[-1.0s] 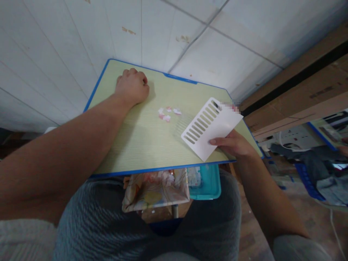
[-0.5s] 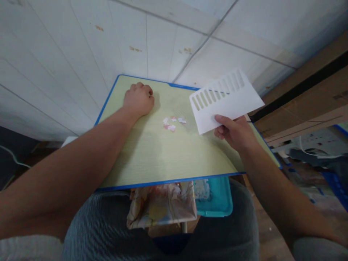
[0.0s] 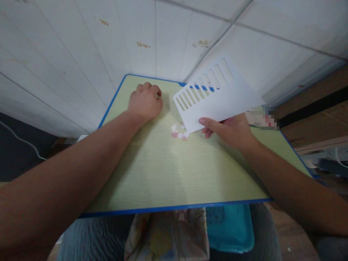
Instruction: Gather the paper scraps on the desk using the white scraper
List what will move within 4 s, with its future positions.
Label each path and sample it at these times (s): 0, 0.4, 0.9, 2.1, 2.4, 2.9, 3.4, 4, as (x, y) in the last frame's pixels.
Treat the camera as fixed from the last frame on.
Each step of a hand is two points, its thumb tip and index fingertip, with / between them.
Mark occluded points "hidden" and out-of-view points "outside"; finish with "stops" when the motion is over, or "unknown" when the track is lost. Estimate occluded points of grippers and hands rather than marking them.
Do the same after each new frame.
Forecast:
white slotted scraper: (216, 98) (209, 119) (217, 109) (219, 111) (236, 92) (220, 104) (226, 144) (227, 143)
left hand: (157, 100)/(162, 97) (156, 99)/(161, 97) (164, 99)/(161, 97) (161, 99)/(163, 98) (163, 99)/(163, 97) (168, 110)/(168, 109) (170, 250)/(175, 239) (158, 256)/outside
right hand: (193, 123)/(205, 127) (193, 145)/(207, 146) (198, 137)/(208, 136) (194, 149)/(208, 153) (209, 117)/(218, 120) (214, 106)/(216, 113) (236, 146)/(250, 162) (184, 211)/(182, 211)

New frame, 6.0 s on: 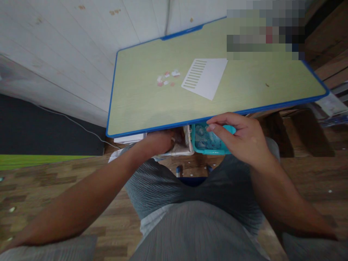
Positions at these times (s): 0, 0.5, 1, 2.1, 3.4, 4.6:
right hand: (210, 126)/(206, 125) (209, 126)/(206, 125) (185, 138)/(180, 131) (215, 117)/(215, 116) (208, 124)/(206, 123) (202, 133)/(198, 131)

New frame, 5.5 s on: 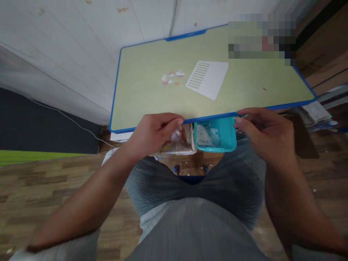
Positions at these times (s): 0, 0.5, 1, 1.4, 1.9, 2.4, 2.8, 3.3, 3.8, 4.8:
white slotted scraper: (208, 78) (208, 78) (208, 78) (208, 78) (208, 78) (204, 77) (213, 107) (197, 29) (179, 16) (190, 39)
left hand: (182, 121)/(185, 123) (149, 128)/(154, 132) (149, 132)/(153, 136) (145, 128)/(150, 130) (159, 98)/(162, 100) (161, 61)/(164, 59) (155, 66)/(156, 61) (181, 43)/(174, 42) (165, 35)/(163, 43) (154, 63)/(157, 62)
right hand: (234, 120)/(236, 115) (173, 142)/(173, 143) (175, 138)/(177, 141) (182, 136)/(185, 141) (216, 130)/(216, 135) (200, 96)/(209, 75) (220, 130)/(215, 110) (195, 71)/(200, 79) (177, 42)/(187, 47) (176, 68)/(187, 81)

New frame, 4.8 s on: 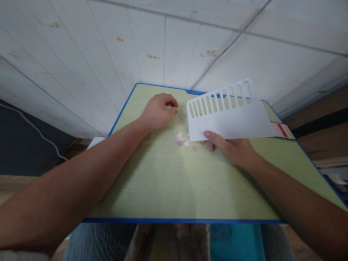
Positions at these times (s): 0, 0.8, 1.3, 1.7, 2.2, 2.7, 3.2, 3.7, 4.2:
white slotted scraper: (228, 114) (228, 113) (230, 113) (234, 110) (219, 123) (221, 139) (281, 182) (292, 186) (296, 181)
small white paper scrap: hidden hidden hidden hidden hidden hidden (218, 198) (231, 205) (231, 197)
left hand: (172, 110)/(176, 109) (173, 110)/(176, 109) (173, 109)/(176, 109) (173, 109)/(176, 108) (174, 110)/(176, 109) (175, 107)/(176, 107) (182, 106)/(181, 97) (173, 104)/(177, 102) (171, 104)/(177, 104)
right hand: (202, 131)/(211, 147) (201, 132)/(212, 148) (198, 135)/(210, 149) (202, 132)/(213, 149) (195, 148)/(207, 157) (201, 173)/(208, 177) (240, 195)/(252, 205) (251, 191)/(262, 203) (249, 186)/(259, 196)

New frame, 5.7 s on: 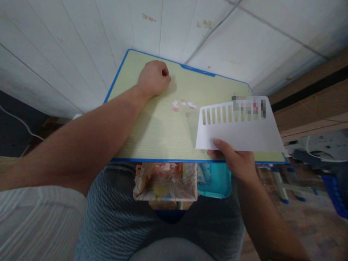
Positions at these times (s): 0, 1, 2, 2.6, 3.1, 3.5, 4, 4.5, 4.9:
white slotted scraper: (239, 127) (224, 87) (217, 94) (212, 98) (215, 98) (244, 119) (261, 134) (255, 138) (260, 139)
pink paper scrap: (176, 109) (176, 109) (176, 109) (180, 123) stops
small white paper scrap: hidden hidden hidden hidden hidden (204, 138) (212, 148) (220, 157) (222, 159)
left hand: (178, 77)/(172, 76) (165, 81)/(165, 77) (149, 89)/(147, 83) stops
right hand: (210, 140)/(214, 150) (197, 102)/(200, 112) (196, 101)/(197, 106) (193, 110)/(193, 115) (194, 106)/(195, 115) (220, 131)/(222, 141) (235, 144)/(238, 144) (240, 147)/(242, 143) (238, 148)/(240, 147)

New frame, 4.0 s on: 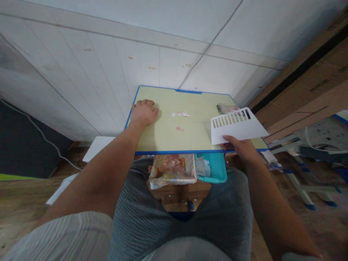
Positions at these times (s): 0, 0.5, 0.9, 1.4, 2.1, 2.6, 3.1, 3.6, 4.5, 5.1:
white slotted scraper: (238, 127) (236, 131) (238, 131) (216, 117) (191, 139) (229, 102) (201, 92) (201, 93) (198, 95) (197, 100)
pink paper scrap: (179, 129) (179, 129) (179, 129) (179, 129) (186, 153) hidden hidden hidden hidden hidden
small white paper scrap: (206, 144) (214, 151) (215, 152) hidden hidden hidden hidden hidden hidden hidden
long white paper scrap: (186, 115) (186, 115) (186, 115) (186, 115) (186, 115) (186, 115) (186, 115) (184, 114) (185, 122) (185, 122)
left hand: (156, 108)/(153, 105) (155, 108)/(153, 104) (156, 108)/(153, 105) (155, 108)/(153, 105) (156, 108)/(153, 105) (154, 108)/(153, 106) (158, 99)/(158, 98) stops
right hand: (221, 137)/(225, 138) (226, 140)/(228, 137) (225, 140)/(227, 140) (209, 129)/(211, 128) (194, 147)/(192, 147) (217, 107)/(222, 109) (189, 106)/(193, 112) (187, 108)/(194, 114) (187, 111)/(192, 116) (190, 117)/(196, 118)

